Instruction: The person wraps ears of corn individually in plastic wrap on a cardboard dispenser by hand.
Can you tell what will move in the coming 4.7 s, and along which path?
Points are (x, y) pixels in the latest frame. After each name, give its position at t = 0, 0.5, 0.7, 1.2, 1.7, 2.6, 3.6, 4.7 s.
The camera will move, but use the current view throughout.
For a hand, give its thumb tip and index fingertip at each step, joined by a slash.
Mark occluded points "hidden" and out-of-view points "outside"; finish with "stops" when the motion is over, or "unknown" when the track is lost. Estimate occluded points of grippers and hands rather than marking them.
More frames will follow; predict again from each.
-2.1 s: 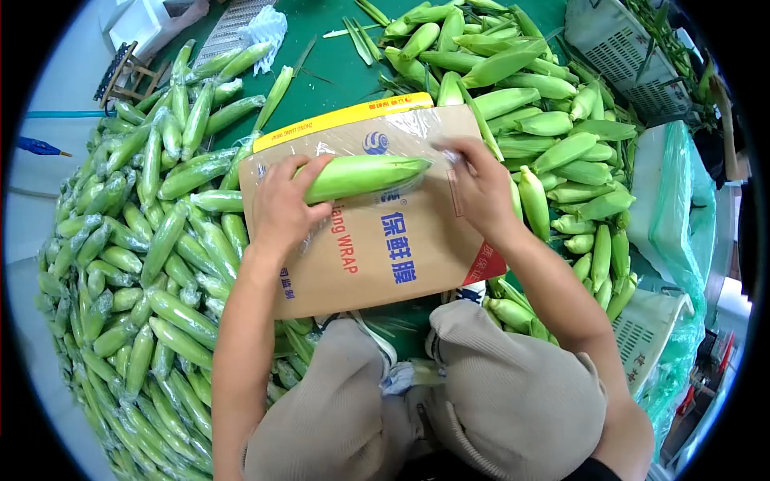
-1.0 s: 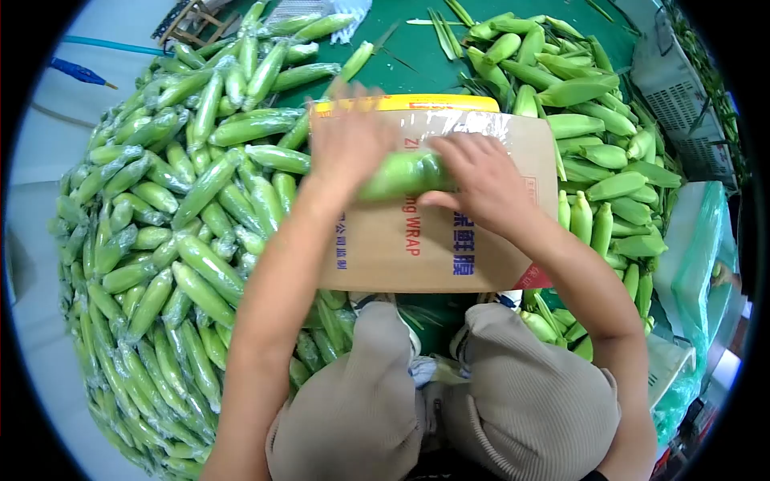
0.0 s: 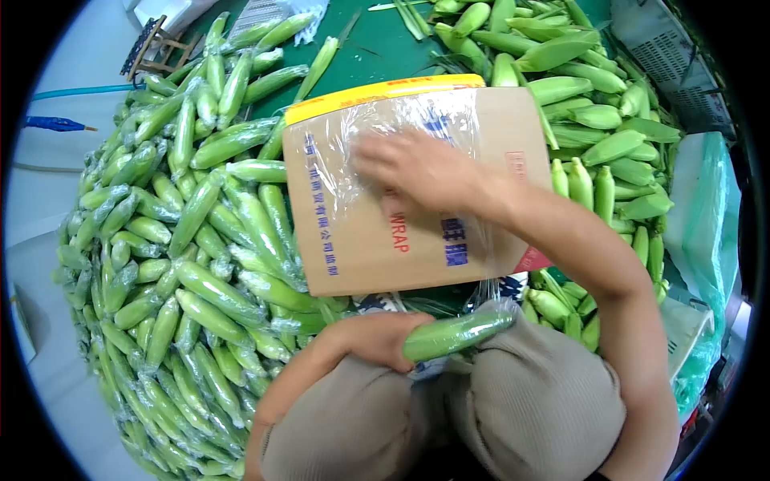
ear of corn in green husk: (455, 333) (355, 281) (274, 239) hidden hidden hidden hidden hidden
ear of corn in green husk: (604, 194) (606, 193) (606, 193) (607, 192) (597, 170) (408, 146) (393, 216) (472, 352)
clear plastic wrap: (385, 132) (391, 144) (391, 144) (391, 144) (391, 144) (410, 114) (387, 142) (386, 152)
left hand: (406, 370)/(435, 335) (341, 296)/(327, 231) (304, 273)/(292, 242) (185, 250)/(172, 233) (391, 239)/(388, 206) (383, 173)/(379, 121) (381, 223)/(357, 190) (407, 366)/(433, 328)
right hand: (395, 222)/(366, 176) (410, 348)/(388, 306) (360, 334)/(344, 283) (571, 212)/(595, 198) (578, 204)/(600, 181) (472, 140)/(470, 124) (430, 215)/(424, 161) (385, 198)/(360, 160)

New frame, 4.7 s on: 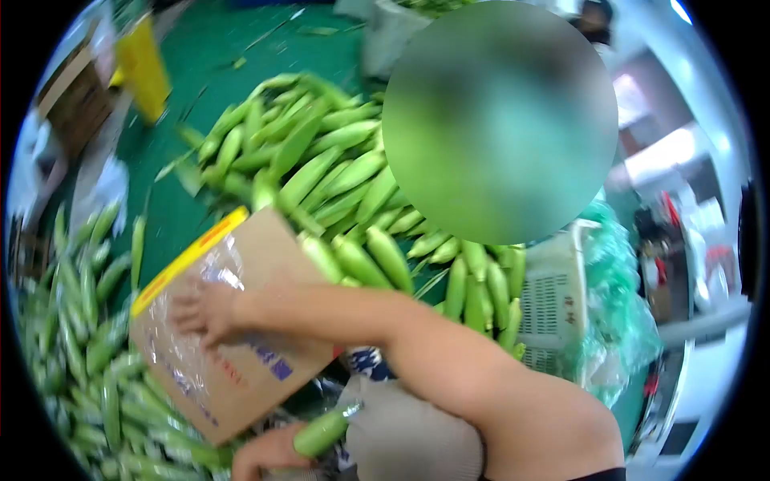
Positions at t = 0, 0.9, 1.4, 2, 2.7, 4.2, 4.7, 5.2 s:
ear of corn in green husk: hidden hidden hidden (349, 281) (197, 328) (165, 307) (233, 365) (264, 439)
clear plastic wrap: (199, 315) (190, 317) (190, 317) (190, 317) (202, 294) (199, 303) (200, 301) (208, 297)
right hand: (211, 352)/(182, 332) (263, 431)/(222, 398) (413, 245)/(423, 227) (374, 303)/(376, 269) (288, 326)/(268, 321) (205, 315)/(183, 276) (210, 341)/(180, 320) (338, 438)/(325, 422)

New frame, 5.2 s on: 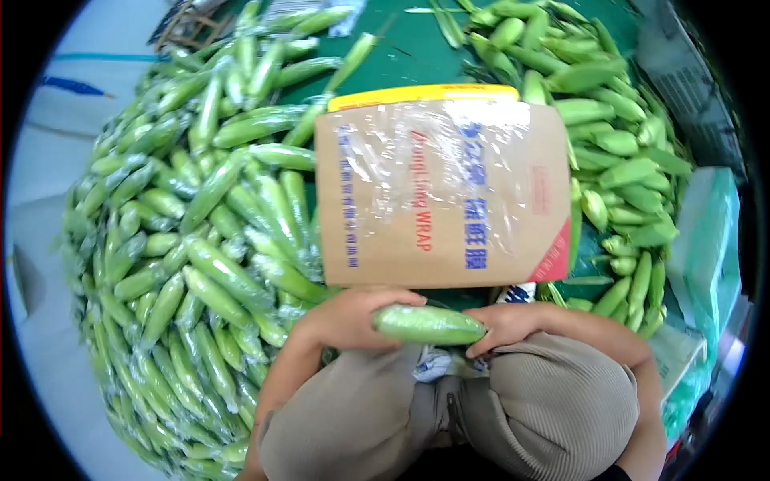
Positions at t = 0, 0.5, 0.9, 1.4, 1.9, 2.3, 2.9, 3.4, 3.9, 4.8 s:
ear of corn in green husk: (427, 325) (224, 234) hidden hidden hidden hidden hidden hidden hidden hidden
ear of corn in green husk: (594, 208) (596, 209) (597, 209) (598, 210) (462, 159) (473, 160) (450, 168) (436, 154) (454, 188) (437, 174)
clear plastic wrap: (427, 156) (427, 156) (427, 156) (427, 156) (427, 156) (443, 130) (435, 127) (426, 129) (436, 128) (439, 126)
left hand: (404, 342)/(427, 298) (250, 254)/(222, 231) (131, 234)/(127, 234) (445, 268)/(449, 229) (432, 192)/(429, 156) (430, 182)/(440, 135) (420, 195)/(420, 136) (371, 200)/(366, 183) (321, 208)/(311, 189) (398, 180)/(411, 142)
right hand: (468, 361)/(459, 335) (392, 329)/(381, 284) (571, 231)/(571, 222) (590, 229)/(613, 208) (482, 190)/(478, 141) (535, 247)/(513, 216) (463, 191)/(476, 152) (468, 183)/(475, 143) (468, 217)/(459, 169) (439, 207)/(448, 181)

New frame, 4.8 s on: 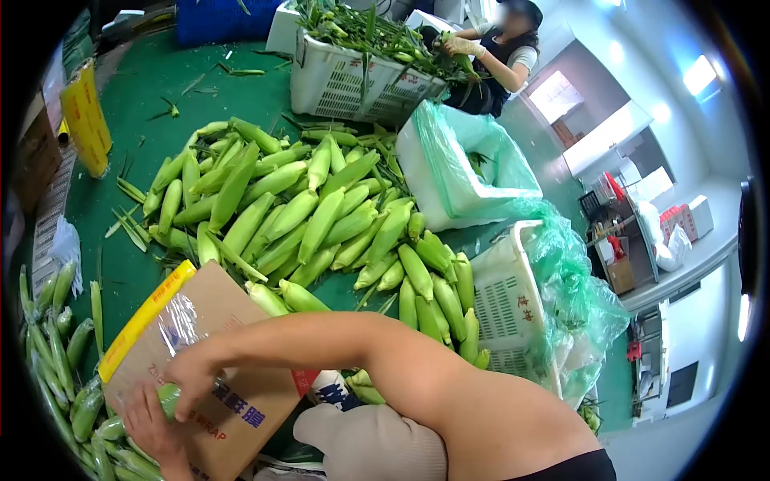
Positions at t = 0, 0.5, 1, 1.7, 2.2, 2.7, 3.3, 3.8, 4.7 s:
ear of corn in green husk: (166, 399) (274, 444) (255, 479) hidden hidden hidden hidden hidden hidden
ear of corn in green husk: (290, 308) (290, 308) (290, 308) hidden hidden (305, 299) (152, 379) (169, 371) (165, 393)
clear plastic wrap: (162, 343) (170, 349) (167, 358) (167, 358) (167, 358) (167, 358) (167, 358) (160, 341) (149, 356)
left hand: (165, 410)/(146, 384) outside/(259, 461) outside/(226, 470) unknown
right hand: (189, 415)/(187, 388) (190, 407)/(152, 386) (298, 471)/(272, 455) (262, 439)/(236, 419) (334, 295)/(340, 268) (328, 315)/(325, 298) (194, 376)/(157, 350) (243, 362)/(235, 361) (198, 377)/(172, 362)

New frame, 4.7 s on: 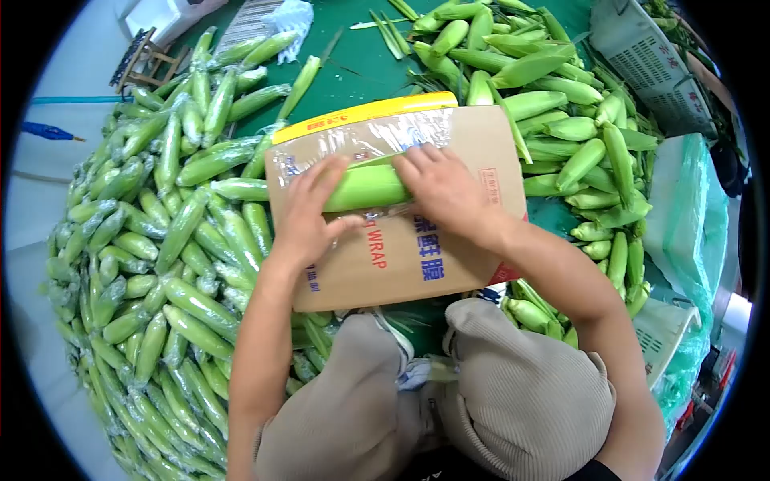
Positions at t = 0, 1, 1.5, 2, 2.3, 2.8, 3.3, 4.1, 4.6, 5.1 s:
ear of corn in green husk: (365, 188) (377, 192) (385, 224) (382, 162) (419, 229) (430, 354) (296, 353) (159, 439) hidden hidden
clear plastic wrap: (361, 144) (376, 147) (368, 151) (391, 130) (384, 133) (374, 146) (371, 154) stops
left hand: (352, 221)/(337, 166) (301, 233)/(301, 226) (372, 226)/(354, 196) (343, 185)/(358, 145) (372, 251)/(380, 209) (399, 372)/(417, 344) (231, 328)/(244, 277) (160, 434)/(155, 414) (146, 349)/(137, 334) (345, 307)/(347, 277)
right hand: (414, 197)/(402, 164) (428, 216)/(415, 171) (401, 228)/(396, 173) (385, 197)/(385, 152) (371, 208)/(362, 182) (368, 243)/(350, 203) (363, 386)/(338, 322) (374, 410)/(367, 365) (392, 405)/(390, 354) (569, 210)/(571, 183)

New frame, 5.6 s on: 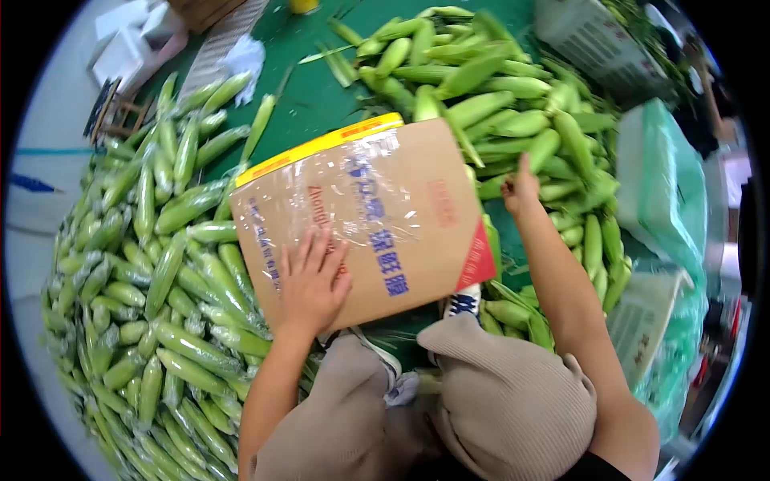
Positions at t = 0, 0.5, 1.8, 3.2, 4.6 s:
ear of corn in green husk: (540, 152) (323, 209) (324, 215) (320, 177) hidden
clear plastic wrap: (325, 186) (325, 186) (322, 178) (346, 156) (344, 181)
left hand: (345, 277)/(340, 245) (309, 231)/(283, 194) (316, 244)/(308, 197) (309, 211)/(301, 171) unknown
right hand: (522, 153)/(515, 167) (367, 218)/(350, 182) (359, 224)/(359, 196) (335, 217)/(327, 166) unknown

